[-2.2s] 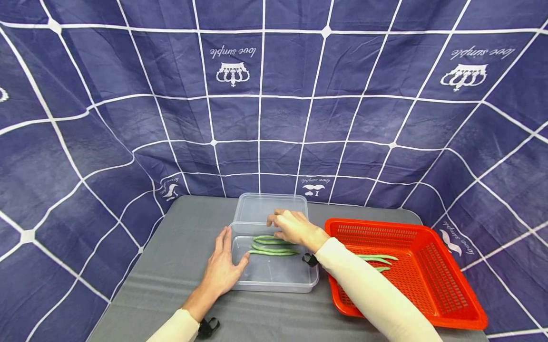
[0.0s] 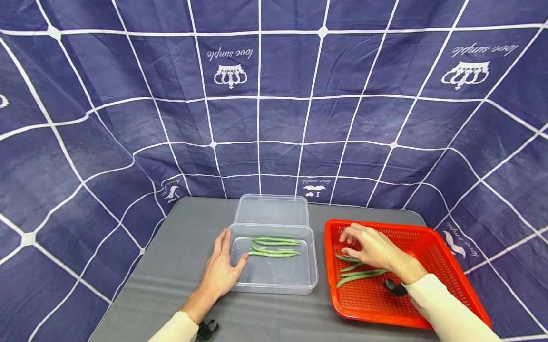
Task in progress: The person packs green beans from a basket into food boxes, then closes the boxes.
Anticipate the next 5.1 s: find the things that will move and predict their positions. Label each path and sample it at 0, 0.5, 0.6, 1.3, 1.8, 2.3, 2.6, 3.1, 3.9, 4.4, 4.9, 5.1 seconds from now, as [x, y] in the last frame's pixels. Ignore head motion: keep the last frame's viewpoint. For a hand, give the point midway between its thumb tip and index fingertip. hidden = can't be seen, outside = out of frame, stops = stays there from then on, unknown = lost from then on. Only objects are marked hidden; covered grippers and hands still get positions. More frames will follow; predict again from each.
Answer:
green bean: hidden hidden hidden hidden hidden [361, 258] [360, 252] [339, 243] [295, 238] [275, 243] [266, 245] [265, 246]
right hand: [342, 251] [360, 279] [362, 280] [367, 279] [367, 276] [367, 266] [365, 259] [347, 251] [305, 245] [284, 248] [273, 251] [272, 252]

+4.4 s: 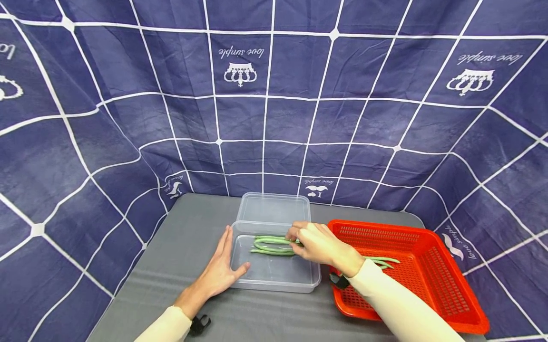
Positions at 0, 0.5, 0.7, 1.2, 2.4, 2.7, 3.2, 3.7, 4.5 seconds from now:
green bean: [279, 241] [270, 243] [269, 244] [268, 256] stops
right hand: [288, 246] [278, 249] [276, 250] [280, 248] [340, 242] [350, 246] [359, 260] [365, 267] [367, 265]

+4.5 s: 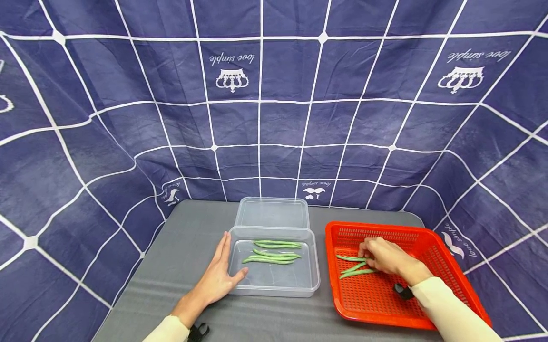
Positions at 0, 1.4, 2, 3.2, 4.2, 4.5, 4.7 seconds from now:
green bean: [359, 259] [361, 246] [358, 243] [322, 241] [285, 244] [276, 247] [271, 252]
right hand: [366, 266] [366, 253] [363, 249] [326, 246] [288, 249] [280, 251] [273, 255]

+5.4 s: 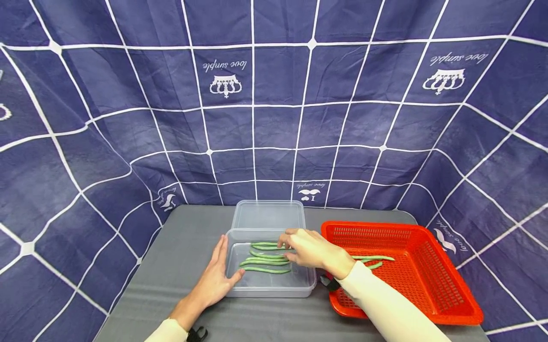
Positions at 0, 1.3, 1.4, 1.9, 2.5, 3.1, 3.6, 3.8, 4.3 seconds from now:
green bean: [370, 257] [370, 257] [370, 257] [359, 253] [357, 252] [350, 243] [341, 239] [336, 239] [320, 241]
right hand: [280, 255] [355, 257] [358, 259] [366, 263] [365, 261] [357, 253] [346, 248] [340, 247] [323, 248]

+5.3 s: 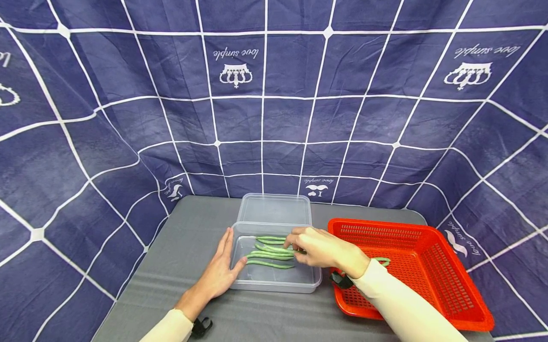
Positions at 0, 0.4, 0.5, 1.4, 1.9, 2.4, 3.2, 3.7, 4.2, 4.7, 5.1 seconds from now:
green bean: [285, 251] [276, 255] [275, 255] [271, 274] stops
right hand: [289, 255] [278, 261] [276, 262] [272, 263] [286, 259] [310, 255] [350, 253] [361, 266] [364, 270] [365, 271] [367, 274]

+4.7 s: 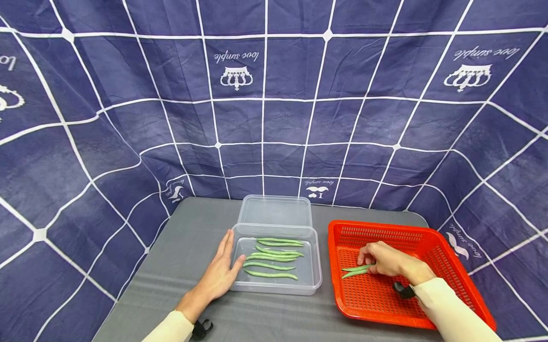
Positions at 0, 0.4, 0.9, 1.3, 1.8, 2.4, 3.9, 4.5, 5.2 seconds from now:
green bean: [363, 268] [363, 269] [365, 266] [364, 262] [359, 257] [353, 247] [288, 238] [273, 239] [275, 249]
right hand: [366, 273] [367, 276] [367, 272] [366, 268] [359, 263] [354, 253] [286, 242] [271, 242] [269, 242]

